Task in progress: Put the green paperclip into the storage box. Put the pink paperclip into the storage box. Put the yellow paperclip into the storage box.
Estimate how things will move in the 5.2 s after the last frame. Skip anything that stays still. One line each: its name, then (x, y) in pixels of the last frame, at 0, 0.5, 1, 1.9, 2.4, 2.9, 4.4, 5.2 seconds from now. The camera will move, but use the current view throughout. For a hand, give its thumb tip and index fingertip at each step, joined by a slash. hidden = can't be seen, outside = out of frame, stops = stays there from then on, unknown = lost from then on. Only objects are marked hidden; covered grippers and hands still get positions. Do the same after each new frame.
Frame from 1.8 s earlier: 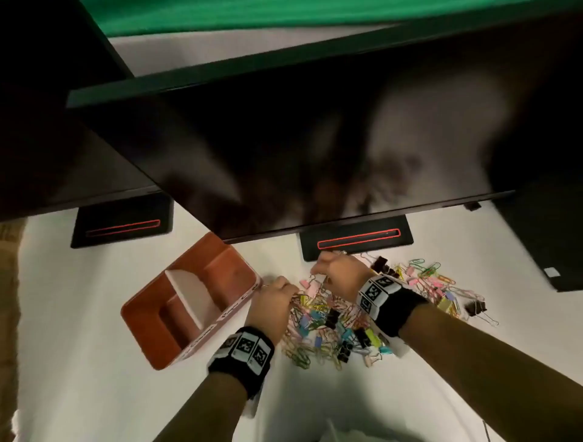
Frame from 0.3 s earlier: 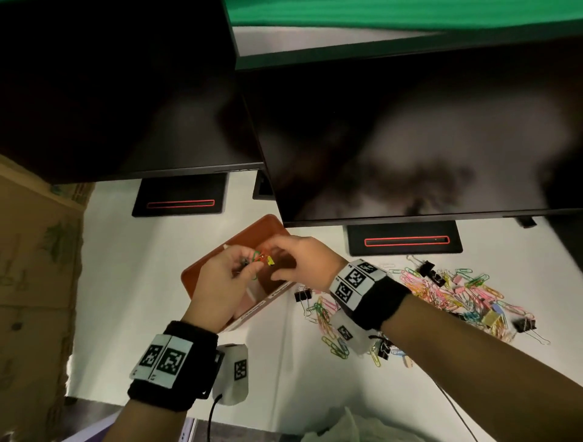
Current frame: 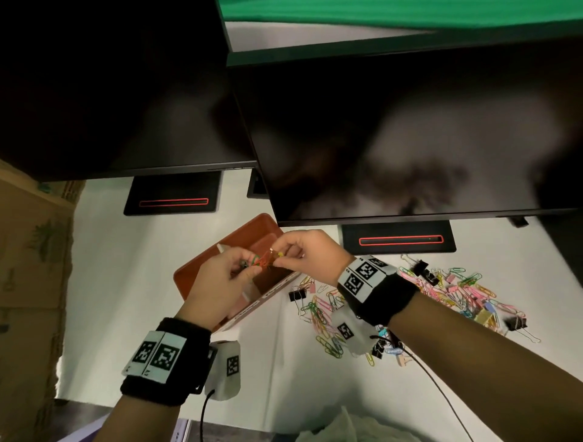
green paperclip: (246, 263) (264, 264) (280, 264) stops
yellow binder clip: (274, 254) (334, 259) (307, 270) (307, 270) (307, 270) (307, 270) hidden (313, 289)
pink paperclips: hidden hidden hidden (319, 312) (298, 283) (267, 242) stops
yellow and pale pink paperclips: hidden hidden hidden (316, 321) (268, 266) hidden (263, 273) (263, 273)
pink paperclip: hidden hidden hidden hidden (307, 310) (307, 310) (282, 322) (299, 332)
left hand: (259, 270)/(262, 265) (280, 269)/(277, 247) (326, 347)/(328, 308) (312, 323)/(307, 323) (264, 280)/(260, 279) (263, 281)/(265, 261) (278, 325)/(280, 325) (299, 330)/(293, 332)
right hand: (274, 263)/(269, 252) (327, 266)/(328, 257) (329, 311)/(321, 287) (333, 308)/(327, 305) (310, 286)/(307, 284) (304, 237)/(298, 232) (311, 289)/(308, 291) (327, 290)/(320, 288)

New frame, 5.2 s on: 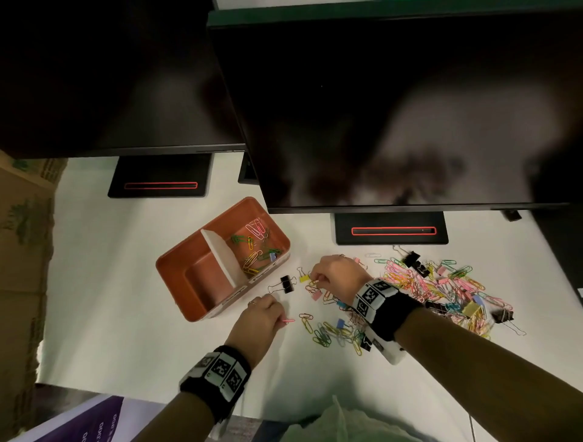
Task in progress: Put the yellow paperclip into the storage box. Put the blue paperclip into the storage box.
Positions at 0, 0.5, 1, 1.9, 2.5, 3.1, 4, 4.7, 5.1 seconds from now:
pink paperclip: (287, 321) (298, 326) (306, 318) (304, 303) (301, 308) (302, 307) hidden hidden hidden
left hand: (287, 319)/(281, 321) (297, 325)/(296, 324) (305, 319)/(303, 317) (302, 305)/(307, 297) (296, 312)/(299, 309) (298, 303)/(298, 305) (246, 273)/(244, 245) (229, 293)/(227, 298) (231, 297)/(229, 298)
right hand: (316, 280)/(310, 277) (325, 284)/(318, 289) (320, 281)/(312, 283) (332, 299)/(328, 305) (353, 274)/(347, 273) (347, 284)/(334, 286) (247, 247)/(236, 235) (256, 254)/(257, 261) (245, 253)/(245, 253)

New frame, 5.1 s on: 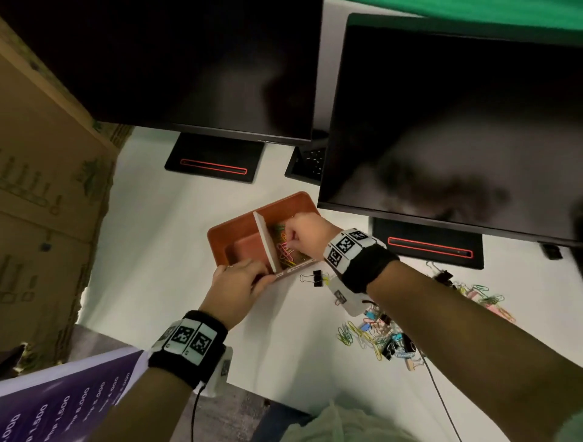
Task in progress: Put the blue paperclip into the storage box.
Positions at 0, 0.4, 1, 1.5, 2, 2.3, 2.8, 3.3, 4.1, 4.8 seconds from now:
green and yellow paperclips: hidden hidden hidden hidden (354, 332) (347, 314) (365, 351) (366, 342) (338, 310) hidden
left hand: (274, 277)/(267, 279) (347, 324)/(346, 302) (353, 339)/(348, 330) (348, 332)/(346, 326) (348, 331)/(346, 333) (345, 320)/(338, 317) (362, 353)/(360, 349) (361, 340)/(358, 341) (339, 316)/(328, 308) (300, 259)/(297, 236)
right hand: (290, 240)/(289, 241) (356, 273)/(357, 271) (363, 320)/(355, 297) (353, 308)/(365, 319) (374, 344)/(376, 325) (374, 346)/(373, 324) (395, 330)/(384, 316) (380, 319)/(381, 320) (381, 320)/(378, 319) (317, 253)/(309, 244)

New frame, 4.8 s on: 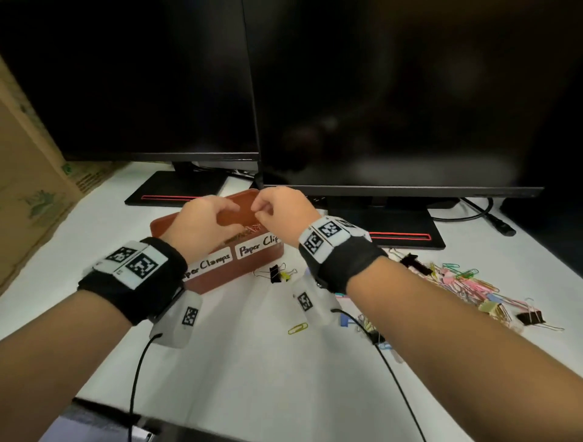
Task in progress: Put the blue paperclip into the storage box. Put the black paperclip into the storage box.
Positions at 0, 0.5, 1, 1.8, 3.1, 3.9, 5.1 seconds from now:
left hand: (244, 225)/(240, 205) (309, 324)/(301, 307) (309, 323)/(310, 319) (336, 296)/(335, 290) (338, 298)/(336, 295) (344, 300)/(332, 300) (301, 295)/(296, 280)
right hand: (259, 210)/(253, 208) (377, 280)/(374, 269) (349, 268)/(344, 263) (359, 275)/(353, 268) (363, 280)/(355, 272) (364, 278)/(355, 275) (327, 286)/(329, 270)

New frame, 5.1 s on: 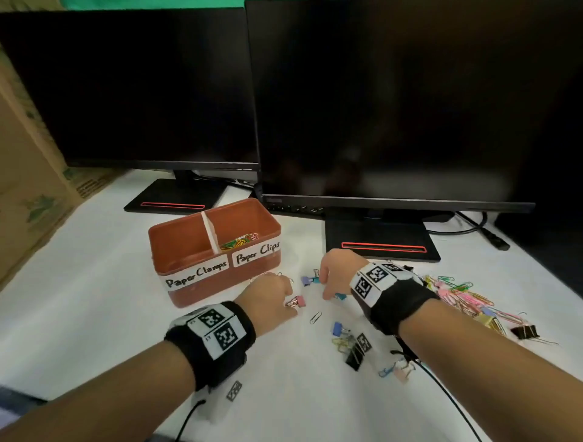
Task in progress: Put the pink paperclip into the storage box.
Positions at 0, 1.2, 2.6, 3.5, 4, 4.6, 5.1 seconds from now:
yellow and pink paperclips: hidden hidden hidden hidden (379, 267) (406, 263) hidden
left hand: (297, 305)/(292, 290) (262, 286)/(263, 286) (290, 289)/(286, 286) (295, 296)/(295, 298) (365, 295)/(364, 281) (384, 286)/(381, 280) (399, 302)/(388, 287)
right hand: (323, 296)/(325, 280) (313, 320)/(309, 316) (391, 266)/(387, 267) (372, 287)/(371, 282) (379, 272)/(375, 270) (405, 264)/(403, 265) (410, 298)/(399, 283)

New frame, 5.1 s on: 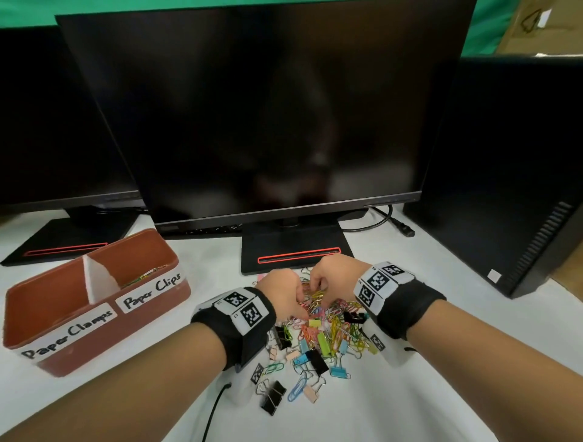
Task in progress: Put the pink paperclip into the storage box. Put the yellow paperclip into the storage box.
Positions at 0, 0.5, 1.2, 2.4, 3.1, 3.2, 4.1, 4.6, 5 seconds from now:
pink paperclips: hidden (294, 294) (136, 251) hidden hidden hidden hidden hidden hidden
yellow paperclip: hidden hidden hidden hidden hidden hidden hidden (295, 296) (291, 273)
left hand: (311, 312)/(302, 298) (293, 293)/(289, 294) (146, 245)/(142, 244) (272, 312)/(275, 283) (271, 305)/(277, 296) (270, 305)/(274, 299) (284, 329)/(277, 293) (274, 310)/(274, 294) (267, 305)/(270, 301)
right hand: (320, 306)/(311, 291) (315, 305)/(318, 296) (199, 246)/(206, 240) (293, 291)/(288, 273) (303, 297)/(293, 280) (305, 298)/(294, 284) (291, 316)/(289, 290) (293, 305)/(292, 296) (292, 282)/(291, 278)

